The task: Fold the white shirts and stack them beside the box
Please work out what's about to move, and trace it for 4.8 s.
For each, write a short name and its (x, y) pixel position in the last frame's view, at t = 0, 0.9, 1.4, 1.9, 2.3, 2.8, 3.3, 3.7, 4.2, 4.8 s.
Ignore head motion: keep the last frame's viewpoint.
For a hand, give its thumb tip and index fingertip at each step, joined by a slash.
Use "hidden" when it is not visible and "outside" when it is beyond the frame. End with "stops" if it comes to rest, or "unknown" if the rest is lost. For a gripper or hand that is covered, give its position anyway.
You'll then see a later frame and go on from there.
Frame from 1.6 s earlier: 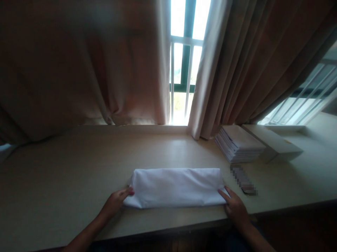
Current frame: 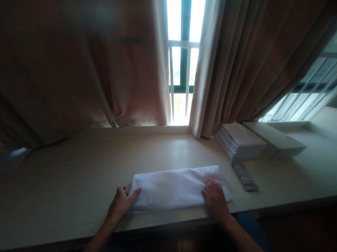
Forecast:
white shirt: (177, 189) (175, 191) (176, 190) (181, 195) stops
left hand: (138, 188)/(125, 186) (173, 192)/(174, 179) unknown
right hand: (204, 191)/(204, 181) (181, 189)/(183, 175) (209, 173)/(213, 165) (214, 179)/(217, 169) (188, 201)/(189, 183) (189, 200)/(190, 183) (188, 200)/(191, 183) (195, 196)/(195, 181) (221, 177)/(222, 171) (227, 192)/(226, 190)

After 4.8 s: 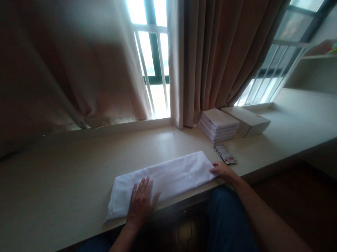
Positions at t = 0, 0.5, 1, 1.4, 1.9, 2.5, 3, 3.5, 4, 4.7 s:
left hand: (158, 193)/(154, 181) (158, 195)/(155, 182) (202, 195)/(202, 178) (203, 197)/(202, 179) stops
right hand: (209, 170)/(208, 169) (208, 167)/(212, 174) (210, 170)/(210, 166) (200, 172)/(200, 163) (192, 169)/(198, 158) (190, 162)/(197, 153) (190, 160)/(197, 152) unknown

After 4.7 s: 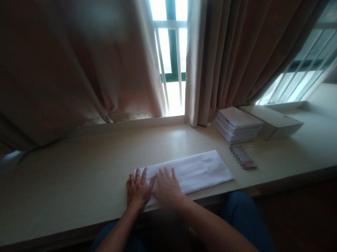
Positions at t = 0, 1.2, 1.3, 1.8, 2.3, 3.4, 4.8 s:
left hand: (154, 177)/(146, 168) (154, 176)/(144, 168) (154, 177)/(144, 168) (152, 178)/(143, 169) (153, 177)/(144, 169) (149, 176)/(142, 167) (136, 219)/(143, 197)
right hand: (154, 192)/(159, 173) (209, 166)/(218, 157) (209, 166)/(218, 157) (153, 181)/(157, 166) (188, 165)/(193, 155) unknown

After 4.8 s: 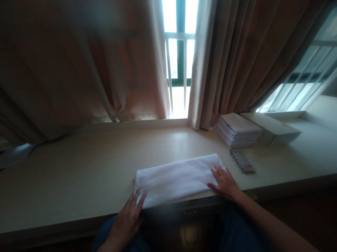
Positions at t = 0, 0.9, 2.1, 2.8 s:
white shirt: (180, 180) (180, 192) (179, 180) (180, 180)
left hand: (138, 215)/(146, 194) (124, 203)/(126, 195) (137, 176)/(138, 172) (177, 178)/(177, 169)
right hand: (210, 181)/(211, 168) (237, 190)/(231, 188) unknown

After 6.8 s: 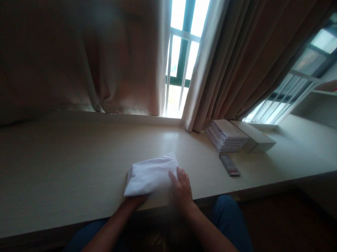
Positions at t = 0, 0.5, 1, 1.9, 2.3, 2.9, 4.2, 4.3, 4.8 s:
white shirt: (152, 176) (161, 175) (161, 174) (162, 176) (161, 175) (158, 178) (158, 180) stops
right hand: (173, 188)/(171, 172) (187, 182)/(185, 169) (185, 183)/(186, 169) (187, 185)/(187, 174) (168, 171)/(173, 159) (165, 170)/(173, 159) (167, 166)/(174, 157) (166, 166)/(173, 157) (159, 171)/(160, 160)

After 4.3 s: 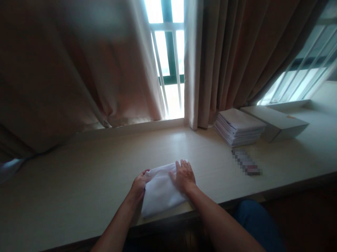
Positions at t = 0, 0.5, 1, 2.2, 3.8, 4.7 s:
white shirt: (165, 189) (166, 190) (167, 189) (180, 201) (182, 194) (185, 197)
left hand: (153, 178)/(151, 172) (163, 188)/(158, 176) (162, 188)/(155, 177) (156, 180)/(157, 178) (162, 193)/(167, 194) (167, 183)/(165, 184)
right hand: (171, 172)/(177, 161) (163, 180)/(164, 168) (163, 182)/(165, 168) (195, 171)/(197, 172) (206, 190)/(206, 179) (218, 198)/(215, 186)

